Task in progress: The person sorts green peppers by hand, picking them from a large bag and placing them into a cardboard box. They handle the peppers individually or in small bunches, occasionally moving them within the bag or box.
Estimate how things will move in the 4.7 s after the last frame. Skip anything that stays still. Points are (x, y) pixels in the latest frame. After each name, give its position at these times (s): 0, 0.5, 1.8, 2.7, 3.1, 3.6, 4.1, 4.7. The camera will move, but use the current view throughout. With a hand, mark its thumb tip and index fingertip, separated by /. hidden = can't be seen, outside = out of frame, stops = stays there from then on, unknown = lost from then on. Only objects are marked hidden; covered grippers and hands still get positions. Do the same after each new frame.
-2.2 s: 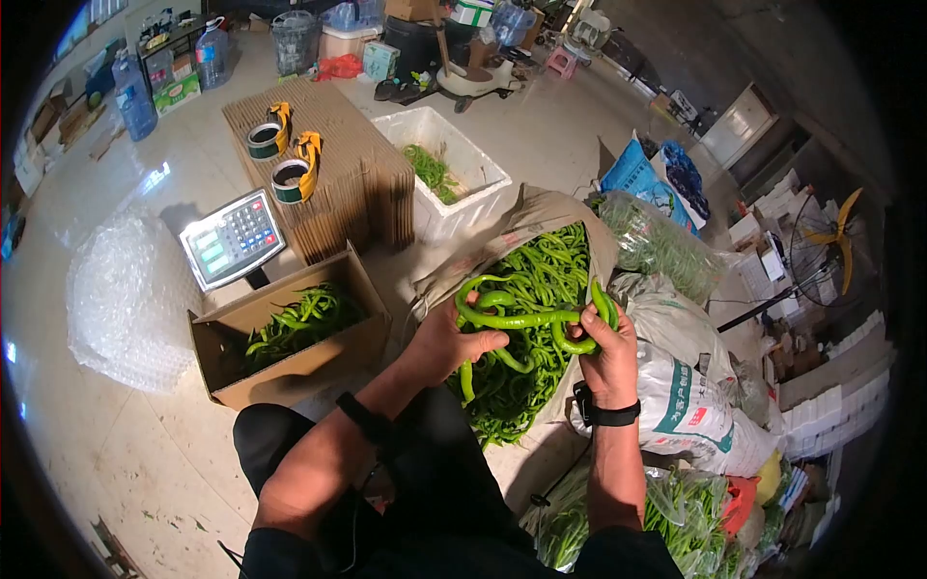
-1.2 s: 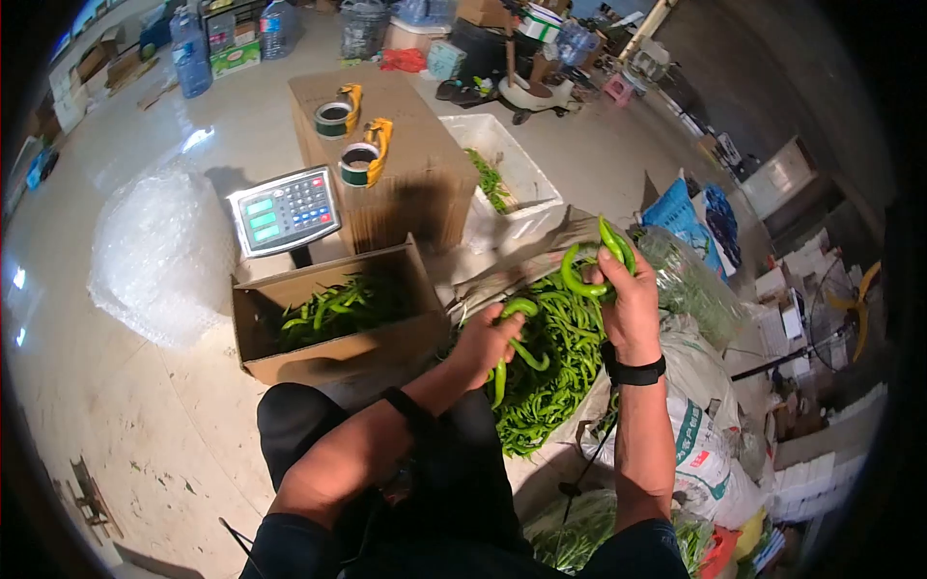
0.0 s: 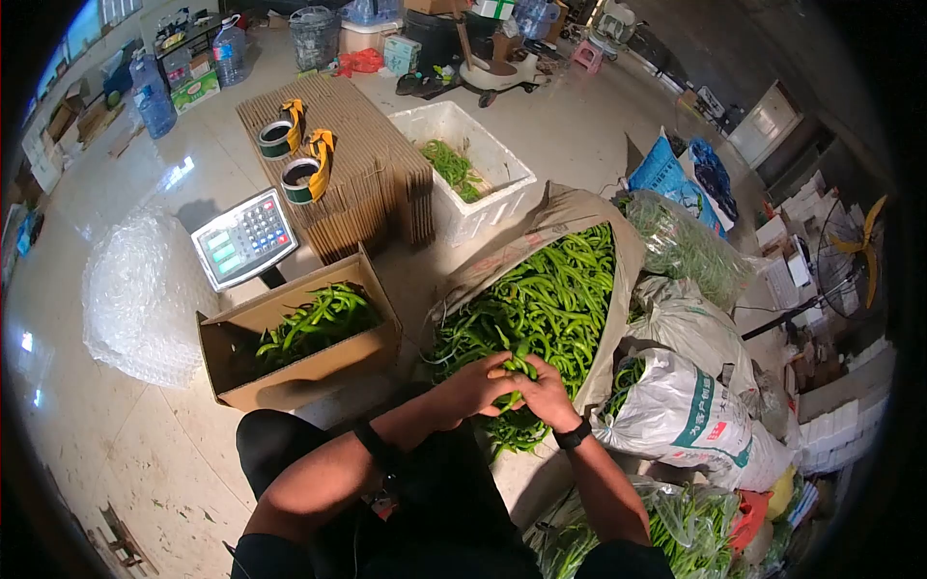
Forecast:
small bunch of green peppers: (516, 371) (508, 217) hidden hidden hidden hidden hidden hidden
few curved green peppers: (510, 385) (499, 231) hidden hidden hidden hidden hidden hidden
left hand: (507, 413)/(520, 380) (480, 399)/(481, 374) (406, 354)/(408, 349) (402, 367)/(402, 363) (413, 371)/(418, 366) (411, 369)/(415, 365) (406, 371)/(410, 366) (418, 372)/(421, 366)
right hand: (511, 375)/(508, 362) (516, 213)/(523, 201) (479, 441)/(495, 416) (483, 413)/(479, 391) (490, 428)/(485, 409) (478, 444)/(472, 422) (485, 446)/(477, 432) (478, 440)/(469, 427)

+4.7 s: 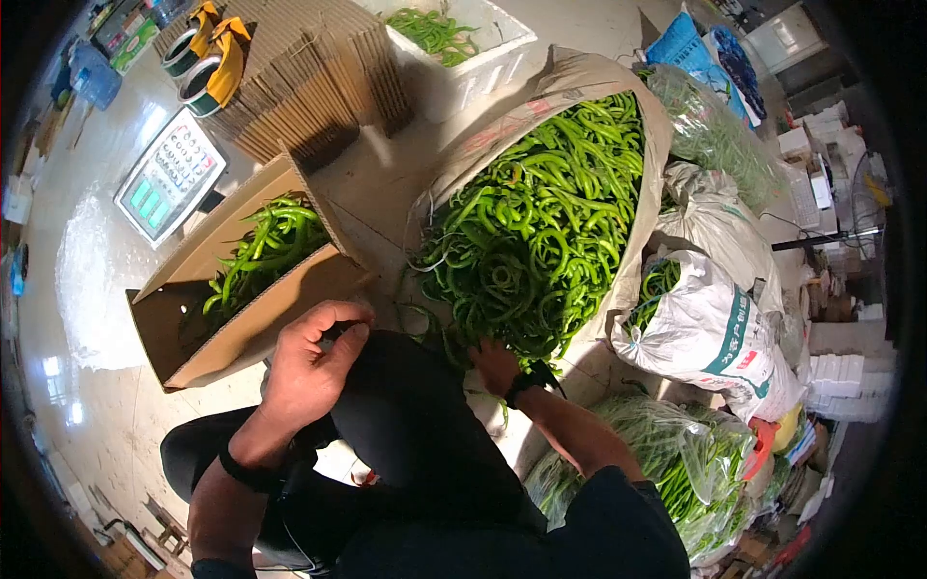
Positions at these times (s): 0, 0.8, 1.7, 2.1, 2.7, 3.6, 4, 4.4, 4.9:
handful of curly green peppers: hidden (507, 376) (648, 358) (605, 371) (605, 369) (604, 367) (564, 353) (533, 350) (502, 364)
left hand: (364, 332)/(368, 320) (363, 337)/(370, 327) (514, 454)/(526, 418) (572, 477)/(583, 455) (534, 437)/(524, 412) (475, 305)/(507, 292) (481, 297)/(514, 271) (533, 374)/(531, 292) (473, 329)/(498, 286)
right hand: (482, 367)/(471, 350) (516, 387)/(505, 351) (683, 411)/(704, 312) (624, 425)/(649, 320) (639, 389)/(656, 313) (696, 377)/(701, 306) (635, 362)/(642, 287) (577, 370)/(592, 293) (549, 397)/(557, 310)

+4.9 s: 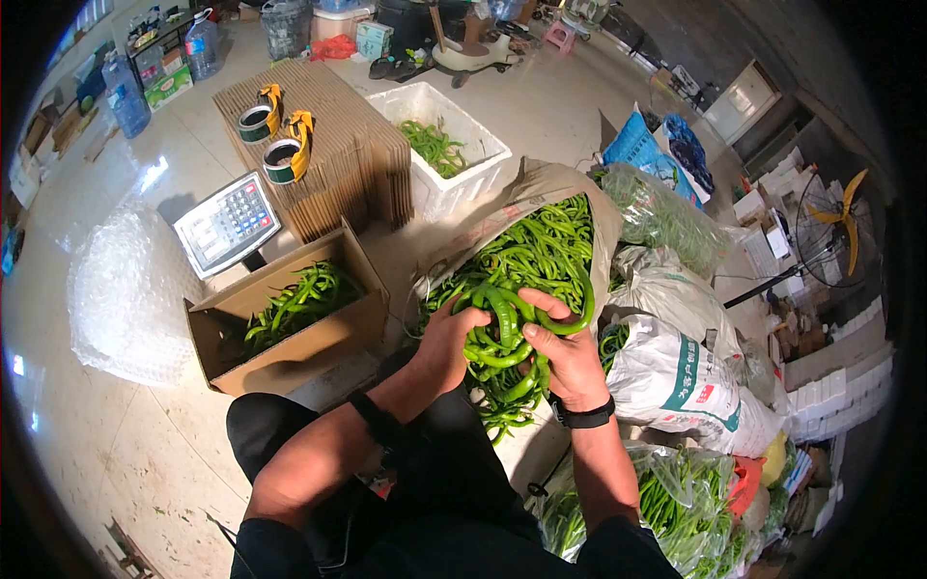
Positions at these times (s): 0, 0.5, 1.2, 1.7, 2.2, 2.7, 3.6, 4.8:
handful of curly green peppers: (500, 330) (481, 325) (440, 305) (415, 307) (402, 301) (355, 283) (417, 275) (440, 149)
bunch of long curved green peppers: hidden (564, 325) (593, 336) (612, 325) (617, 317) (595, 292) (597, 321) (617, 338)
left hand: (484, 316)/(494, 298) (476, 307)/(497, 303) (440, 289)/(471, 288) (446, 295)/(463, 283) (433, 288)/(450, 280) (371, 268)/(387, 252) (445, 268)/(464, 257) (597, 290)/(587, 286)
right hand: (525, 330)/(524, 296) (541, 319)/(538, 288) (612, 335)/(607, 305) (645, 310)/(651, 292) (641, 313)/(646, 292) (589, 289)/(598, 274) (587, 330)/(579, 320) (605, 353)/(604, 343)

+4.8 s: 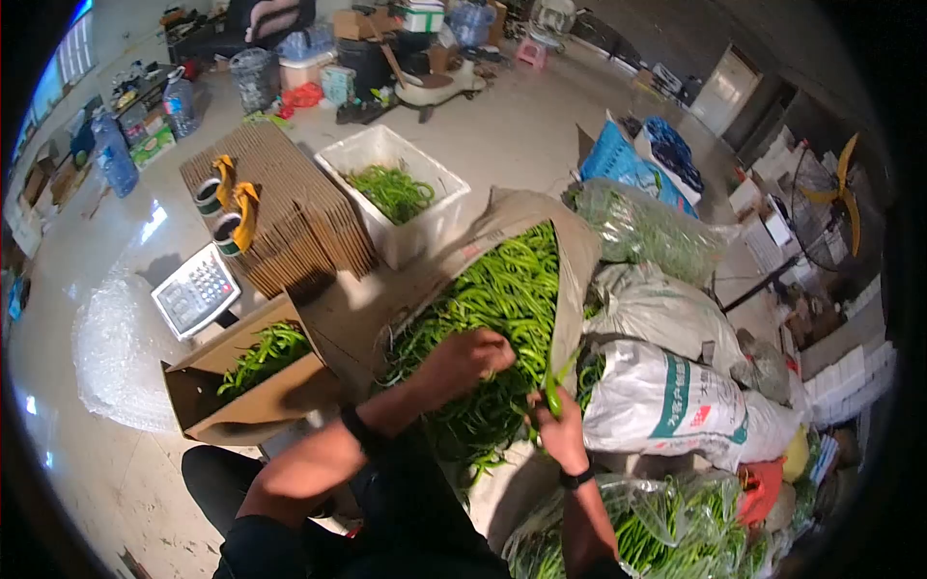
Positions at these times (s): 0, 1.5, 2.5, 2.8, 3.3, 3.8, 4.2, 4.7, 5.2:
bunch of long curved green peppers: (552, 391) (472, 369) (462, 358) (458, 361) (431, 357) (436, 358) (432, 353) (417, 356) (413, 356)
left hand: (502, 351)/(501, 343) (382, 442)/(404, 438) (294, 438)/(267, 392) (377, 436)/(361, 391) (363, 404)/(377, 390) (361, 411)/(378, 394) (366, 413)/(384, 396) (361, 428)/(373, 401) (353, 434)/(364, 400)
right hand: (540, 407)/(536, 397) (471, 454)/(460, 413) (452, 348)/(446, 315) (427, 359)/(432, 332) (455, 395)/(454, 364) (443, 459)/(451, 432) (409, 450)/(413, 436) (402, 447)/(396, 432) (383, 438)/(378, 425)

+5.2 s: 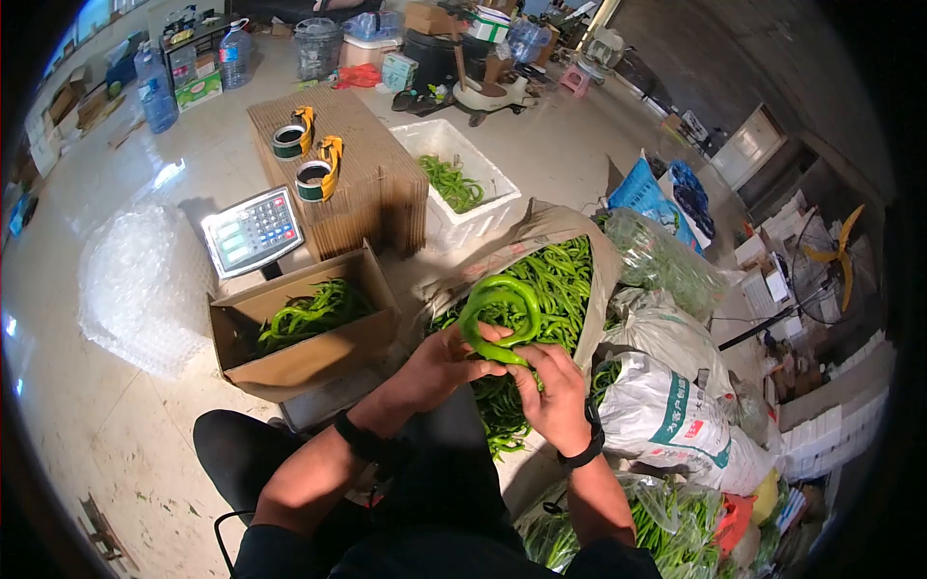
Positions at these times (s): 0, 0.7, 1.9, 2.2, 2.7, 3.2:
bunch of long curved green peppers: (500, 318) (392, 287) (336, 299) stops
left hand: (491, 364)/(502, 335) (378, 310)/(391, 300) (409, 324)/(413, 316) (465, 332)/(466, 321) (454, 335)/(455, 327) (427, 308)/(429, 304)
right hand: (516, 369)/(521, 353) (511, 356)/(507, 359) (476, 456)/(486, 454) (482, 447)/(488, 445) (454, 398)/(470, 381) (458, 401)/(472, 394)

